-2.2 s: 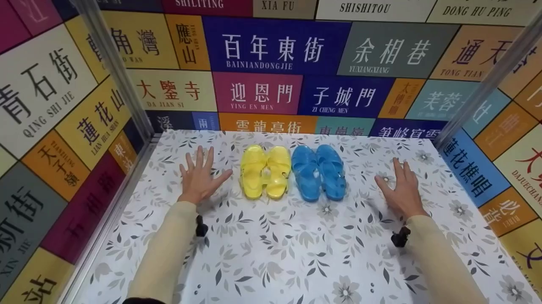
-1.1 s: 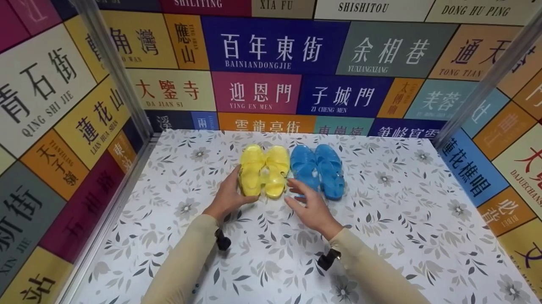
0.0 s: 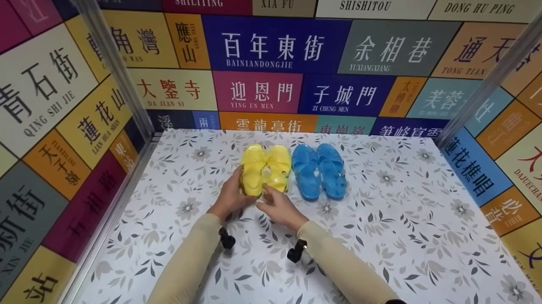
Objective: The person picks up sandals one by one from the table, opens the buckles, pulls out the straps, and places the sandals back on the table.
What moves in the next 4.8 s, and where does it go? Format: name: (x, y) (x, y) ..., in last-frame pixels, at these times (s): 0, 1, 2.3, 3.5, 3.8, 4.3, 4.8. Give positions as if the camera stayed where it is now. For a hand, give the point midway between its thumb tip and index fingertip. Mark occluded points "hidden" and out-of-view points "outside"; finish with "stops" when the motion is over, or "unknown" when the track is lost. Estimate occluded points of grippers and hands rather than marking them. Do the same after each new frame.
yellow sandal: (253, 171) (252, 170) (250, 174) (246, 187) stops
left hand: (255, 177) (253, 180) (252, 188) (246, 202) (246, 205) (241, 197) (243, 190)
right hand: (266, 188) (262, 189) (258, 193) (257, 206) (258, 209) (267, 195) (255, 183)

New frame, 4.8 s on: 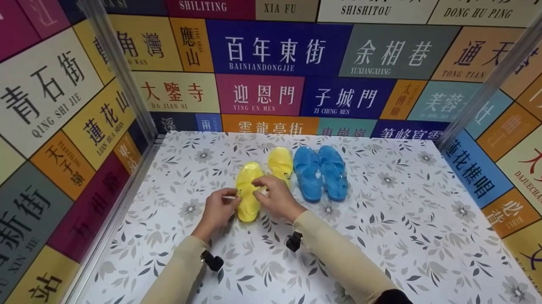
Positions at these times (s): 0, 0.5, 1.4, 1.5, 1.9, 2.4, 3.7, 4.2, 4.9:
right hand: (258, 184) (243, 188) (244, 190) stops

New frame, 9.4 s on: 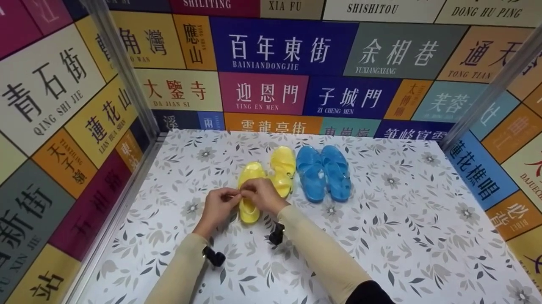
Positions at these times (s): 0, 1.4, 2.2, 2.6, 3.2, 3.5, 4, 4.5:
right hand: (245, 188) (246, 185) (248, 185) (247, 184) (248, 181) (245, 185) (252, 178) (246, 186)

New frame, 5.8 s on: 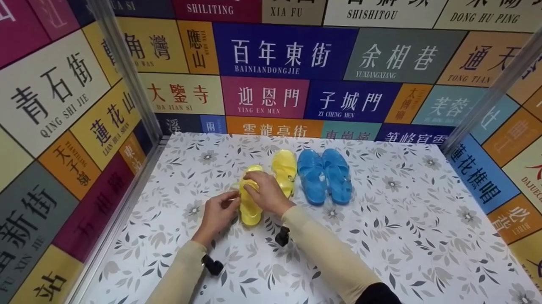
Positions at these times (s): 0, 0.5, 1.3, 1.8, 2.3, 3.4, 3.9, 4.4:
yellow sandal: (251, 195) (251, 195) (252, 193) (252, 184) (254, 178) stops
left hand: (246, 192) (251, 205) (252, 207) (254, 196) (256, 189) (254, 195) (274, 200) (283, 190)
right hand: (249, 178) (257, 196) (257, 210) (257, 200) (261, 192) (269, 198) (286, 201) (298, 190)

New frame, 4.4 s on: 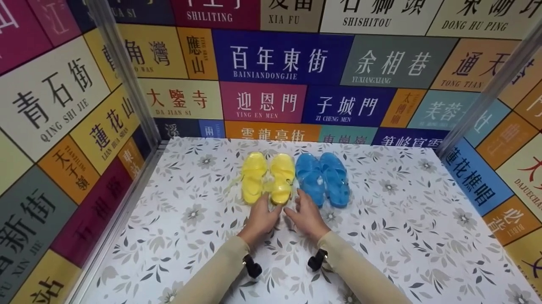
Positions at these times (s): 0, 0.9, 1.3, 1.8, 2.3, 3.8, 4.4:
yellow sandal: (282, 178) (282, 178) (282, 178) (282, 181) (281, 185) (281, 200) (282, 205)
left hand: (282, 194) (281, 192) (281, 192) (283, 194) (281, 197) (277, 214) (279, 218)
right hand: (297, 193) (289, 190) (290, 191) (291, 190) (294, 194) (294, 212) (295, 216)

